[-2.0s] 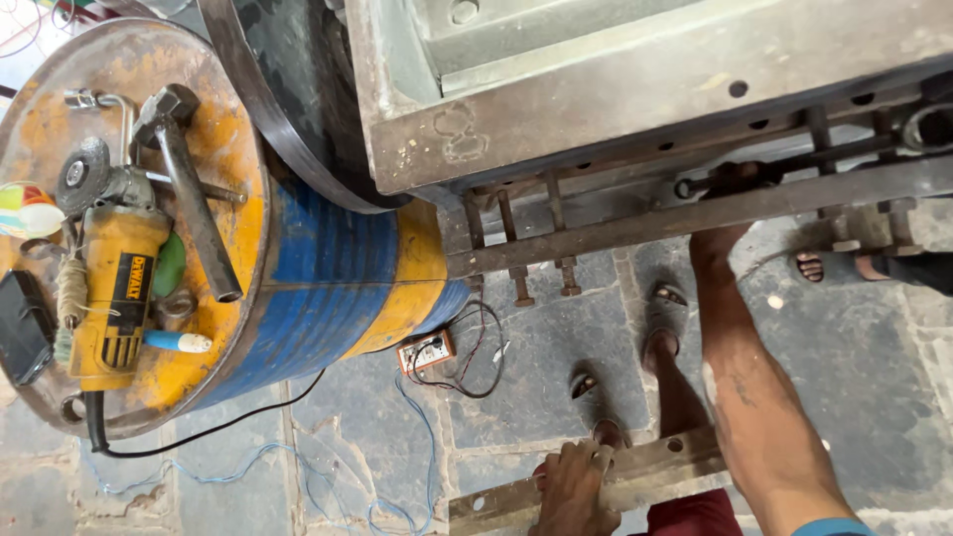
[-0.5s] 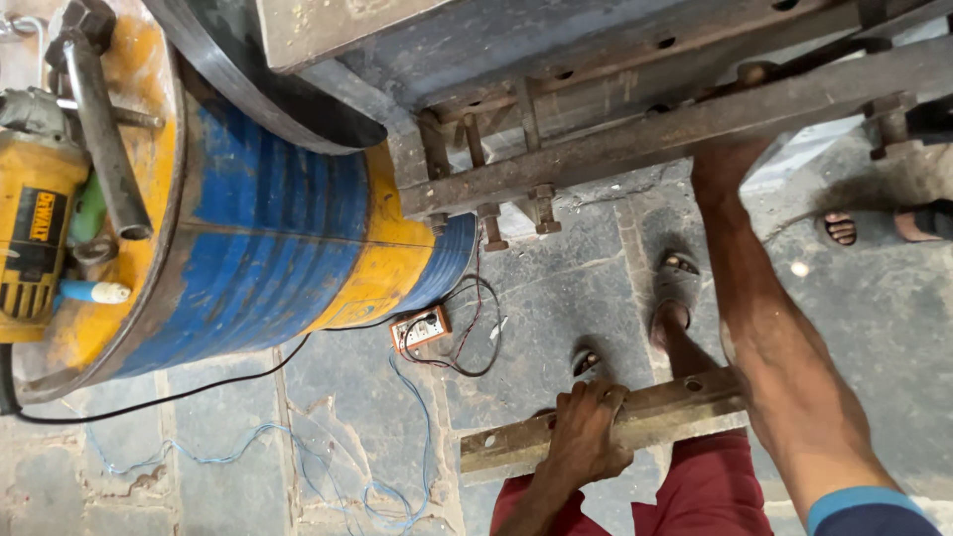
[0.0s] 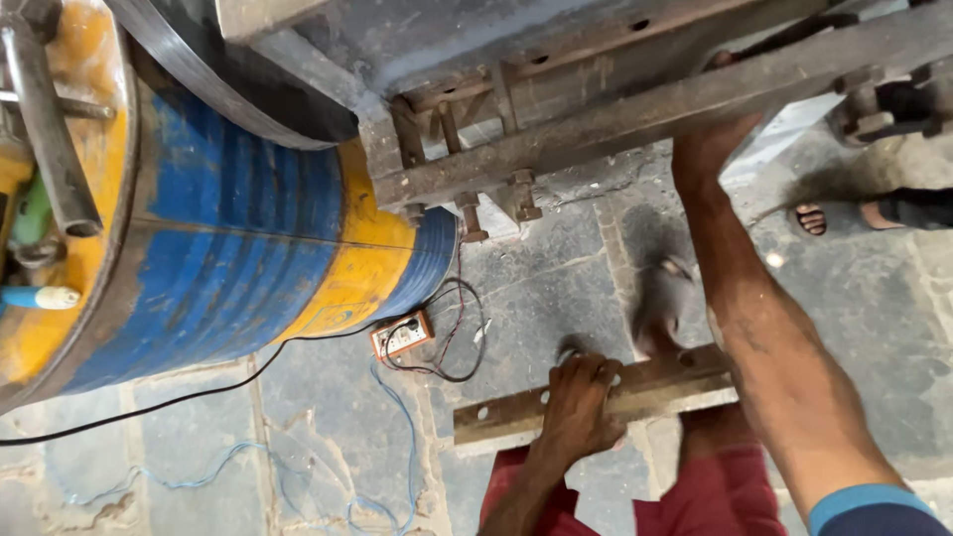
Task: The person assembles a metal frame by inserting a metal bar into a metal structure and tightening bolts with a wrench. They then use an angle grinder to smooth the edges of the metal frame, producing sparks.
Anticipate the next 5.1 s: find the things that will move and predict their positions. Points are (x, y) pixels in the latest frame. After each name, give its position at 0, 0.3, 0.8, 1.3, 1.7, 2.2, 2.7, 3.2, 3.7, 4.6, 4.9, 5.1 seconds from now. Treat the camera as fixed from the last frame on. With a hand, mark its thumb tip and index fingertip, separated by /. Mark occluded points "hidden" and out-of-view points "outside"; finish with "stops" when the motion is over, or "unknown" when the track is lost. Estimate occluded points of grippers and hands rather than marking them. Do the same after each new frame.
long steel blade bar with holes: (625, 393) (636, 354) (638, 325) (635, 322) (642, 323) (651, 328) (651, 333) (651, 326) (646, 326) (652, 325) (699, 335) (764, 335)
dark ring spanner: (782, 37) outside outside outside outside outside outside outside outside outside stops
left hand: (617, 421)/(618, 370) (620, 375)/(624, 338) (631, 336)/(627, 307) (621, 318)/(618, 305) (622, 340)/(624, 303) (637, 360)/(635, 308) (638, 357)/(639, 312) (633, 354)/(630, 308) (630, 349)/(629, 308) (633, 347)/(628, 304) (666, 373)/(668, 299) (719, 380)/(740, 295)
right hand: (697, 90)/(733, 65) (736, 77)/(763, 40) (695, 24)/outside (703, 11)/outside (640, 74)/(638, 65) (662, 35)/(660, 56) (645, 52)/(664, 48) (643, 65)/(643, 63) (638, 61)/(634, 54) (714, 160)/(715, 159) (952, 379)/(897, 400) (911, 374)/(859, 345)

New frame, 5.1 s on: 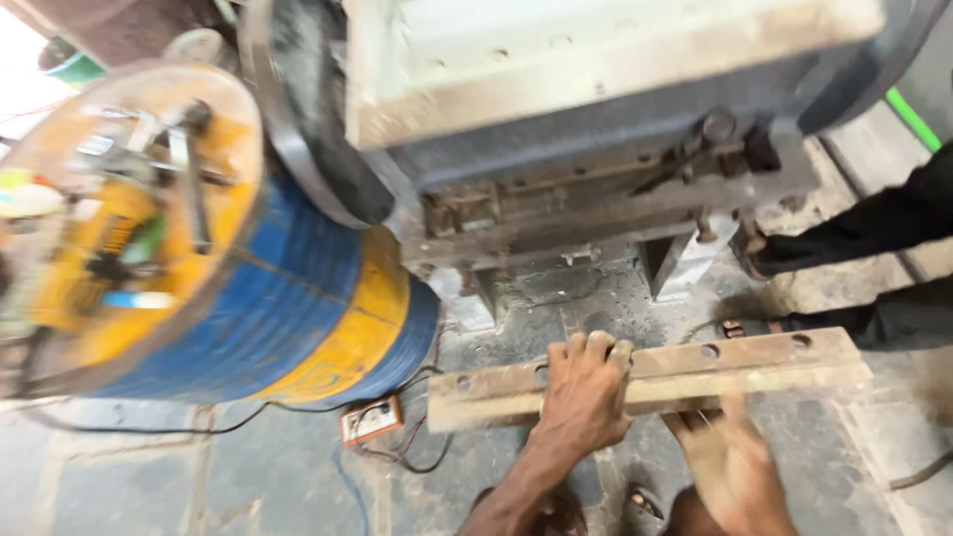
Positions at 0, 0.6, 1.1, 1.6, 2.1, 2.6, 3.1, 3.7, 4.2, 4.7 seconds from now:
long steel blade bar with holes: (649, 378) (614, 223) (611, 216) (601, 220) (596, 223) (604, 218) (601, 216) (589, 221) (582, 209) (485, 190)
left hand: (621, 403)/(626, 346) (590, 257)/(593, 214) (604, 280)/(589, 210) (606, 275)/(588, 211) (600, 249)/(578, 202) (582, 243)/(580, 198) (580, 262)/(576, 205) (573, 263)/(566, 207) (583, 256)/(567, 205) (616, 209)/(604, 182)
right hand: (737, 405)/(710, 390) (669, 225)/(676, 224) (654, 216)/(653, 222) (670, 231)/(657, 254) (659, 244)/(649, 268) (708, 245)/(694, 253) (703, 234)/(692, 242) (685, 238)/(673, 245) (657, 245)/(648, 239) (661, 154)/(606, 164)

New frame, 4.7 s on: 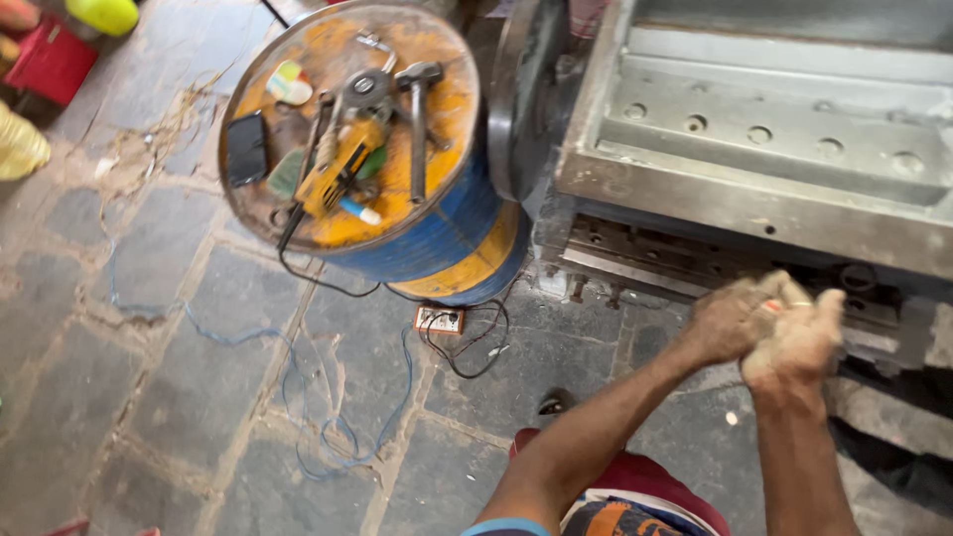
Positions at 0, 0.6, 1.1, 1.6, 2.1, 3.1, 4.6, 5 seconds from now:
silver ring spanner: (314, 141) (314, 141) (337, 129) (312, 142) (300, 138) (536, 197) (693, 239) (663, 219)
left hand: (768, 310)/(768, 278) (398, 156)/(397, 141) (314, 153)/(306, 151) (277, 153)/(275, 146) (262, 145)/(261, 135) (493, 201)/(498, 181) (686, 258)/(694, 213) (669, 204)/(642, 192)
right hand: (832, 292)/(779, 269) (433, 164)/(432, 159) (292, 87)/(290, 91) (310, 123)/(320, 113) (315, 124)/(329, 121) (533, 189)/(518, 190) (692, 292)/(699, 275) (673, 260)/(678, 242)

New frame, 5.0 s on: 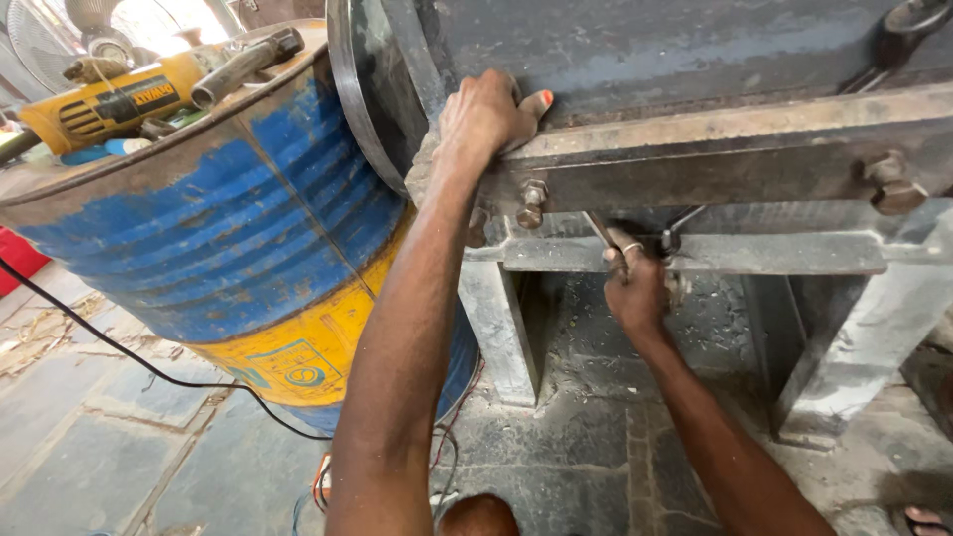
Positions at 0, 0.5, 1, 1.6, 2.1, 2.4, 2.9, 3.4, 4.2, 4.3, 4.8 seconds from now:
silver ring spanner: (600, 232) (592, 229) (573, 228) (603, 237) (587, 220) (583, 215) (513, 119) (513, 125) (596, 219) stops
left hand: (552, 103)/(519, 110) (502, 131)/(497, 126) (490, 121)/(482, 124) (537, 116)/(517, 128) (501, 103)/(499, 111) (508, 112)/(469, 120) (480, 99)/(453, 100) (468, 95)/(466, 122) (479, 104)/(463, 124) (475, 107)/(455, 126) (469, 114)/(457, 123)
right hand: (617, 259)/(615, 232) (602, 246)/(605, 231) (580, 245)/(583, 228) (613, 278)/(611, 264) (592, 241)/(584, 233) (585, 227)/(575, 221) (587, 214)/(590, 204) (669, 251)/(683, 234) (628, 257)/(621, 233) (632, 249)/(628, 232) (640, 253)/(638, 238)

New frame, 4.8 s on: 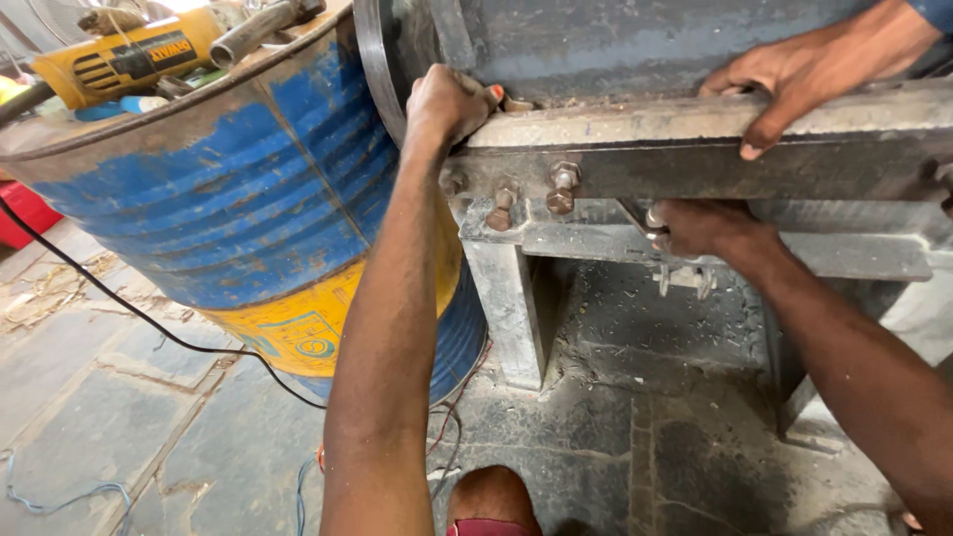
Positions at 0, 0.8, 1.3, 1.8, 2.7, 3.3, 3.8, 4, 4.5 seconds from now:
silver ring spanner: (630, 214) (544, 122) (537, 127) (548, 117) (524, 124) (553, 120) stops
left hand: (499, 92)/(485, 100) (498, 94)/(486, 86) (495, 88)/(493, 82) (498, 72)/(495, 61) (487, 107)/(484, 68) (507, 111)/(502, 74) (505, 113)/(506, 86) stops
right hand: (669, 249)/(667, 232) (637, 235)/(656, 220) (655, 224)/(653, 200) (636, 232)/(639, 226) (632, 205)/(639, 213) (676, 220)/(675, 200) (687, 228)/(681, 205) (689, 215)/(686, 203) (708, 208)/(768, 203)

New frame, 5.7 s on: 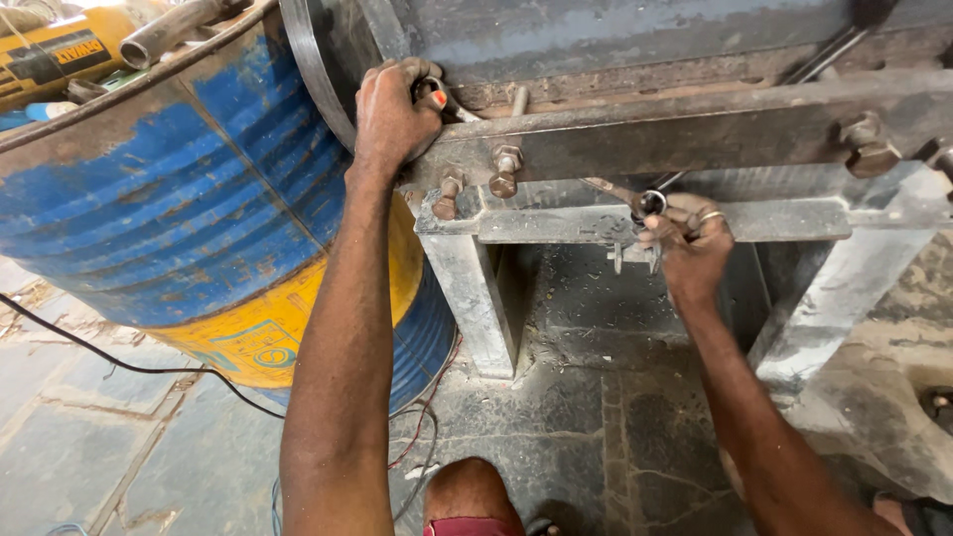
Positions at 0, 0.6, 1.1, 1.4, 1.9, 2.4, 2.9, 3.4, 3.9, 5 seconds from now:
silver ring spanner: (603, 186) (582, 199) (588, 193) (587, 197) (600, 194) (595, 192) (586, 197) (582, 197) (575, 197) (466, 115)
left hand: (432, 98)/(434, 72) (449, 99)/(446, 86) (469, 90)/(449, 98) (458, 87)/(447, 74) (448, 89)/(446, 53) (447, 88)/(446, 59) (450, 92)/(451, 65) (447, 95)/(452, 72) (447, 83)/(449, 60) (431, 57)/(425, 63)
right hand: (652, 213)/(666, 201) (646, 243)/(646, 229) (646, 232)/(647, 224) (636, 239)/(638, 224) (649, 223)/(659, 213) (643, 221)/(654, 222) (635, 229)/(653, 229) (631, 234)/(646, 198) (627, 231)/(638, 234) (627, 220)/(650, 211)

